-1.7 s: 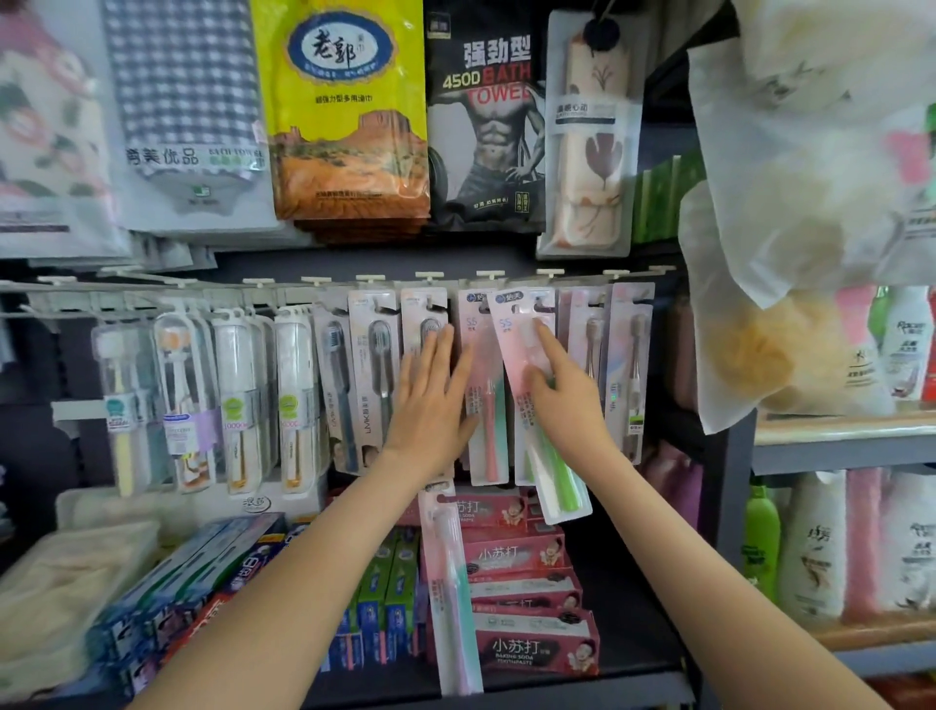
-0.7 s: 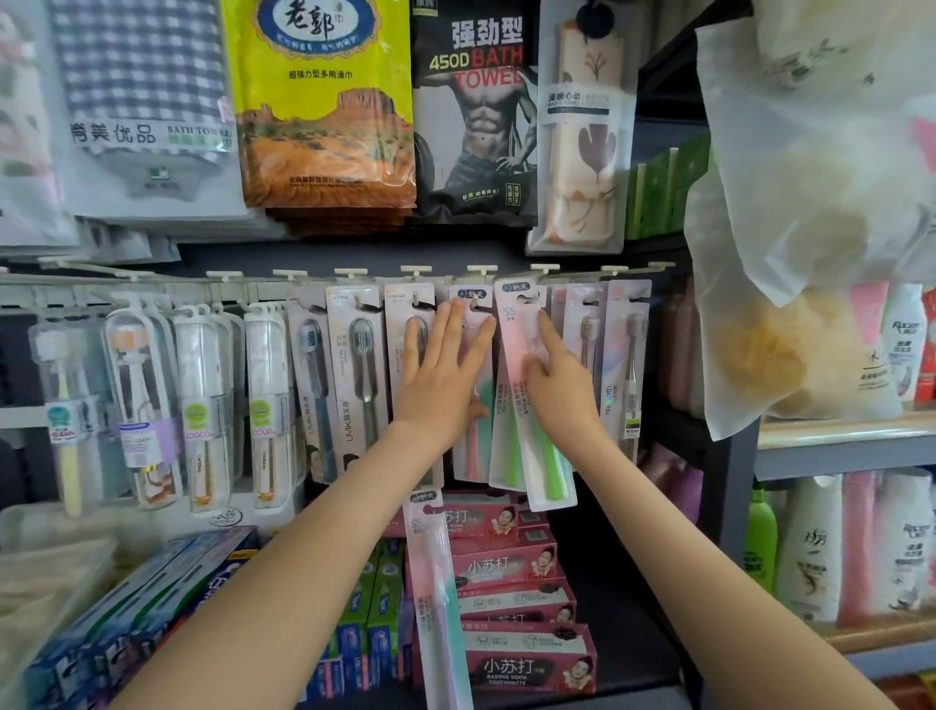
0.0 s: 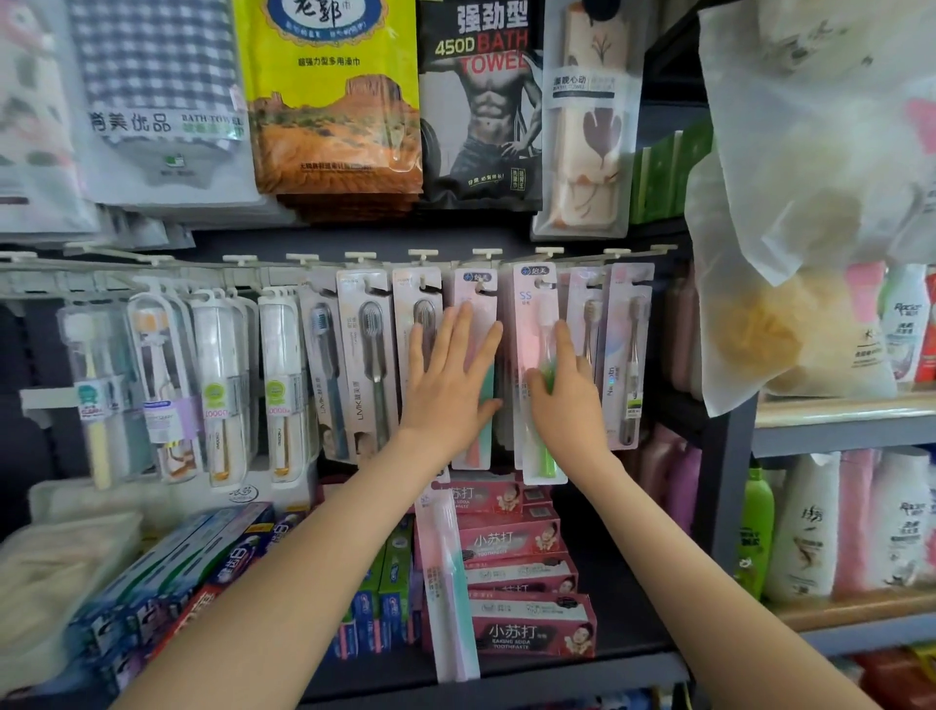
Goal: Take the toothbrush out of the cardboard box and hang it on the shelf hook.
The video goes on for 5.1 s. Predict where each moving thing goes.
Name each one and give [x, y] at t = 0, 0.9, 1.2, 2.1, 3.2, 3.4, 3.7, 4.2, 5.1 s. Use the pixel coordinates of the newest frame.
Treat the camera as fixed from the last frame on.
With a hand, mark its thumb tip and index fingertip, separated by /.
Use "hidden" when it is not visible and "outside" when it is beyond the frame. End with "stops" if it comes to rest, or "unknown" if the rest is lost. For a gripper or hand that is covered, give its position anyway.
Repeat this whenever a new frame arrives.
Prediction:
pale pink toothbrush in pink-teal pack: [446, 577] [438, 562] [418, 571] [480, 393] [476, 367] [476, 368] [477, 368] [474, 382] hidden
left hand: [500, 390]/[496, 313] [384, 603]/[389, 538] [378, 604]/[375, 556] [407, 470]/[407, 452] [405, 406]/[417, 344] [412, 420]/[421, 357] [425, 446]/[425, 383] outside/[381, 691] outside
right hand: [535, 367]/[562, 314] [430, 582]/[457, 561] [424, 590]/[440, 585] [474, 393]/[501, 322] [469, 374]/[498, 313] [474, 381]/[500, 322] [480, 423]/[501, 356] [407, 706]/[413, 628] outside

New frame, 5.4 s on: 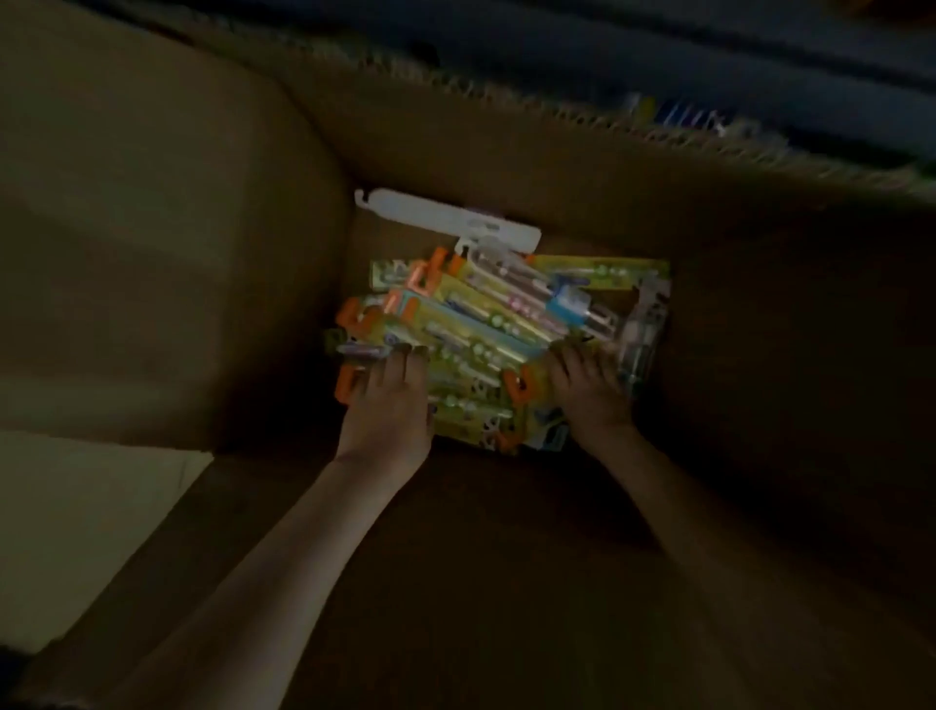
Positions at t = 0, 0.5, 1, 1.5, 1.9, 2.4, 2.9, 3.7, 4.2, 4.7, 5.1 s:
orange child's toothbrush in yellow pack: hidden [550, 391] [704, 446] hidden hidden hidden hidden hidden hidden hidden hidden
blue child's toothbrush in yellow pack: hidden [425, 361] [556, 322] hidden hidden hidden hidden hidden hidden hidden hidden
left hand: [431, 401]/[420, 337] [450, 390]/[439, 330] outside/[630, 481] unknown
right hand: [575, 411]/[555, 365] [527, 401]/[519, 360] [568, 398]/[608, 271] unknown

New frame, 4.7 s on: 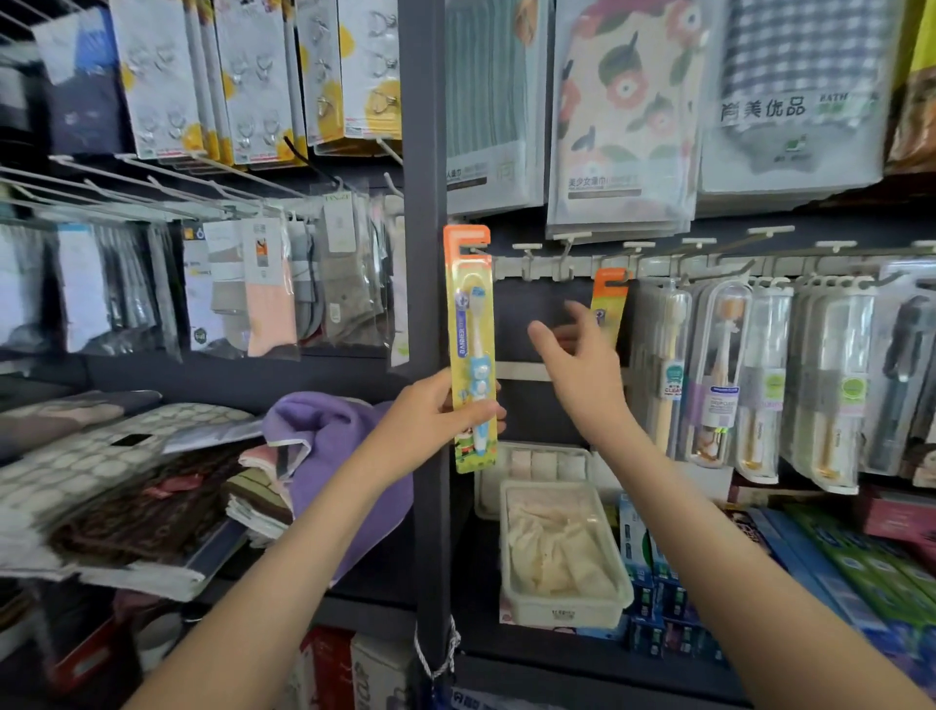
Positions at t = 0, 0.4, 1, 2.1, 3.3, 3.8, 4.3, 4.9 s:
blue child's toothbrush in yellow pack: [471, 348] [501, 349] [624, 385] [603, 346] hidden hidden hidden hidden
left hand: [498, 406]/[495, 387] [525, 417]/[527, 400] [473, 353]/[474, 331] [460, 352]/[465, 342] outside outside outside outside
right hand: [534, 324]/[563, 302] [484, 325]/[491, 311] [615, 330]/[622, 342] [593, 355]/[645, 331] outside outside outside outside

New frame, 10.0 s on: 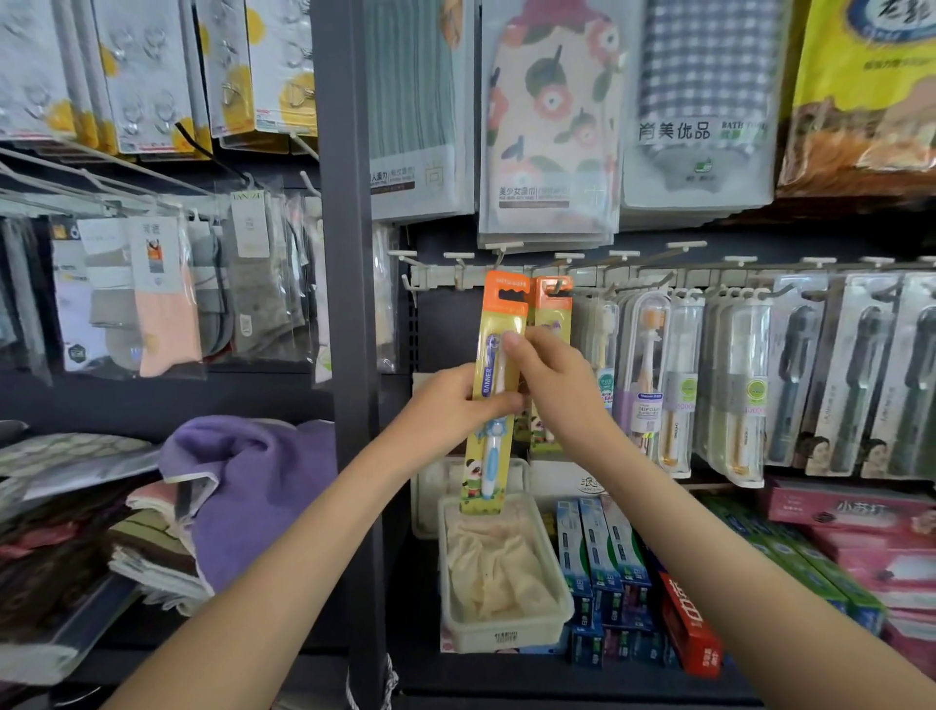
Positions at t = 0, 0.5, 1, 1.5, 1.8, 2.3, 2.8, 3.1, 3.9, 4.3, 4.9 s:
blue child's toothbrush in yellow pack: [494, 391] [548, 372] [543, 363] hidden hidden hidden hidden hidden [558, 427] stops
green child's toothbrush in yellow pack: hidden hidden hidden hidden hidden hidden outside outside outside outside [486, 657]
child's toothbrush in yellow pack with blue back: hidden hidden hidden hidden hidden hidden hidden hidden outside outside [539, 629]
left hand: [525, 394]/[514, 399] [412, 344]/[404, 315] [424, 340]/[416, 316] outside outside outside outside outside outside outside outside/[531, 679]
right hand: [506, 331]/[506, 365] [550, 311]/[548, 336] [535, 382]/[571, 358] outside outside outside outside outside outside outside [601, 666]/[525, 607]

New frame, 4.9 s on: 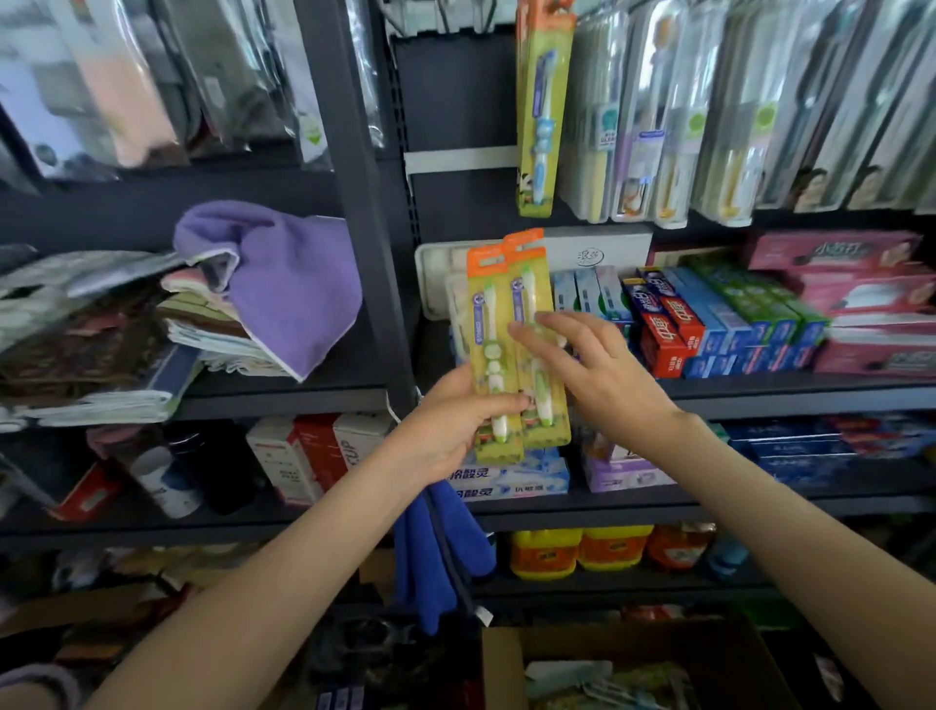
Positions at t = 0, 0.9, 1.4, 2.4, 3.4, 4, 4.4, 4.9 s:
green child's toothbrush in yellow pack: [494, 354] [472, 117] [448, 101] [451, 125] [544, 111] [529, 110] [535, 108] [532, 102]
child's toothbrush in yellow pack with blue back: [537, 338] [588, 115] [546, 117] [537, 104] [514, 105] hidden hidden hidden
left hand: [531, 403]/[530, 368] [517, 172]/[501, 151] [493, 156]/[477, 138] [489, 188]/[476, 160] [383, 127]/[388, 108] [375, 120]/[390, 108] [380, 128]/[392, 112] [453, 215]/[458, 200]
right hand: [585, 352]/[525, 312] [579, 67]/[581, 36] [541, 81]/[569, 50] [544, 119]/[581, 80] [543, 99]/[556, 42] [531, 91]/[562, 51] [541, 95]/[578, 63] [539, 232]/[557, 168]

